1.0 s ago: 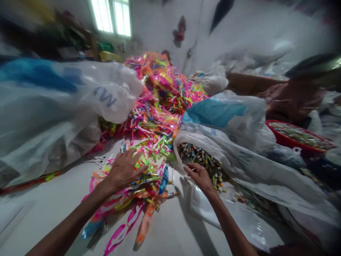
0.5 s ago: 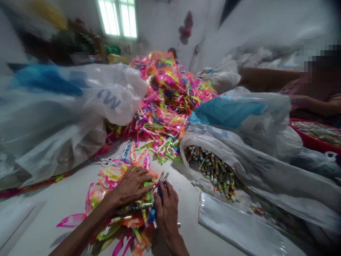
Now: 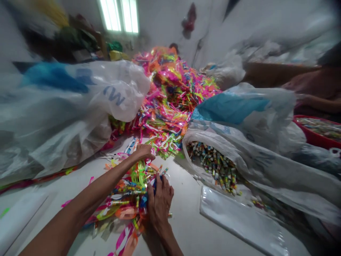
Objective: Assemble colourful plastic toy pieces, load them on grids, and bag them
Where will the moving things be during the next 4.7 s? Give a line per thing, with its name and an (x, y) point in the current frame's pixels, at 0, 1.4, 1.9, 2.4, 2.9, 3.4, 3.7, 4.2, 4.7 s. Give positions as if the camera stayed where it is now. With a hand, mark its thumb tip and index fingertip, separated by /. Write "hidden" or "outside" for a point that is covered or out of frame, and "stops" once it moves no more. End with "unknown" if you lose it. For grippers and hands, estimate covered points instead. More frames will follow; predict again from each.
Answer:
green plastic toy piece: hidden (174, 150) (179, 174) (189, 214) (180, 229) (176, 222) (173, 220) (159, 197) hidden
small patterned tube: hidden hidden hidden (206, 194) (202, 210) (195, 207) (193, 207) (177, 193) hidden
left hand: (154, 156)/(149, 154) (170, 153)/(172, 153) unknown
right hand: (151, 184)/(157, 174) (187, 183)/(186, 177) unknown

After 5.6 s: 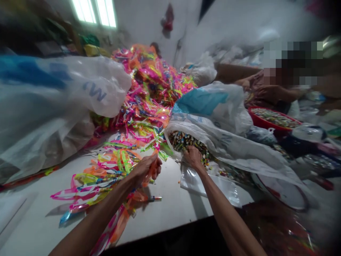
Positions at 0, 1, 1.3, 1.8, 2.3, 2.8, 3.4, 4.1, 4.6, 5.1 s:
orange plastic toy piece: (154, 165) (154, 178) (152, 185) (129, 145) hidden hidden hidden hidden hidden hidden
green plastic toy piece: hidden hidden hidden hidden (169, 152) (165, 153) (151, 180) (156, 182) hidden hidden
small patterned tube: hidden hidden hidden hidden hidden (180, 151) (167, 167) (165, 175) hidden hidden
left hand: (157, 153)/(161, 165) (166, 173)/(167, 178) (168, 173)/(165, 184) (143, 156)/(140, 153) (170, 155)/(171, 155) (172, 158)/(172, 160) (163, 171)/(164, 174) (167, 175)/(163, 185) (145, 146)/(139, 149) unknown
right hand: (187, 152)/(185, 152) (172, 164)/(175, 168) (170, 167)/(172, 172) (181, 157)/(180, 158) (182, 150)/(179, 147) (180, 153)/(179, 151) (171, 163)/(170, 169) (167, 173)/(165, 178) (177, 149)/(178, 149) (178, 149)/(177, 149)

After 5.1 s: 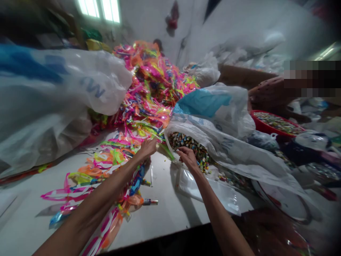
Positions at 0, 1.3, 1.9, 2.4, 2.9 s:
small patterned tube: (176, 151) (165, 169) (160, 177) hidden hidden
right hand: (178, 152)/(176, 151) (167, 166)/(165, 165) (162, 176)/(160, 175) (187, 152)/(185, 153) (181, 161)/(179, 161)

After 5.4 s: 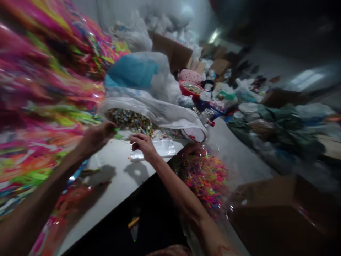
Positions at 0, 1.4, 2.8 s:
green plastic toy piece: (117, 134) (107, 167) hidden
small patterned tube: (131, 141) (118, 154) hidden
left hand: (115, 134)/(115, 130) (121, 152)/(121, 163) (112, 138)/(114, 141)
right hand: (130, 138)/(130, 139) (118, 151)/(118, 152) (119, 137)/(118, 136)

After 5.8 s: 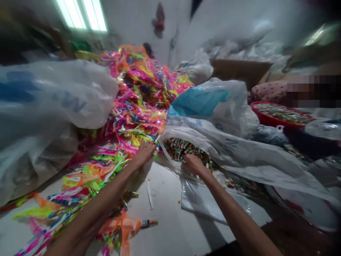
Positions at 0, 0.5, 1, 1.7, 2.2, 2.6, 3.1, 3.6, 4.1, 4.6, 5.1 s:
green plastic toy piece: (157, 146) hidden hidden (166, 209) (160, 215) (154, 211) (127, 195) (132, 187) hidden hidden hidden
small patterned tube: hidden hidden (187, 193) (179, 206) (175, 209) (168, 202) (149, 181) (152, 172) hidden hidden hidden
pink plastic toy piece: hidden hidden hidden hidden hidden hidden hidden (156, 152) (163, 180) (156, 203) (156, 200)
small patterned tube: hidden hidden hidden hidden hidden hidden hidden hidden (175, 158) (166, 184) (164, 190)
right hand: (185, 162)/(183, 163) (184, 163)/(182, 161) (187, 190)/(190, 192) (182, 208)/(182, 204) (179, 216)/(178, 208) (170, 212)/(169, 207) (171, 175)/(170, 171) (179, 156)/(180, 150) (173, 158)/(174, 156) (167, 180)/(170, 173) (166, 185)/(169, 180)

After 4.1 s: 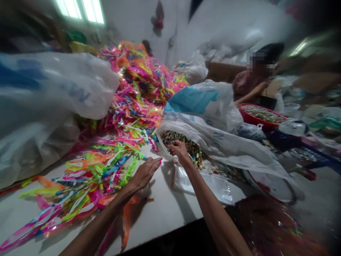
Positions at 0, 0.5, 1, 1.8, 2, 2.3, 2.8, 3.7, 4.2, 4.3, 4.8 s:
pink plastic toy piece: (158, 163) (153, 179) (153, 176) hidden hidden hidden hidden hidden hidden hidden hidden
small patterned tube: (169, 147) (162, 165) (160, 169) hidden hidden hidden hidden hidden hidden hidden hidden
pink plastic toy piece: hidden hidden hidden hidden hidden (165, 147) (160, 179) (155, 182) (153, 183) (152, 185) (143, 180)
small blue patterned tube: hidden hidden hidden hidden (175, 147) (176, 150) (169, 168) (164, 176) (161, 176) (160, 177) (152, 176)
left hand: (159, 162)/(162, 164) (161, 169)/(160, 174) (160, 168)/(160, 177) (156, 147)/(156, 149) unknown
right hand: (168, 147)/(168, 146) (162, 160)/(165, 157) (161, 165)/(164, 162) (171, 149)/(169, 146) (174, 150)/(173, 150) (173, 151)/(175, 148) (171, 165)/(170, 171) (164, 172)/(169, 179) (161, 171)/(165, 180) (160, 172)/(164, 181) (159, 171)/(157, 172)

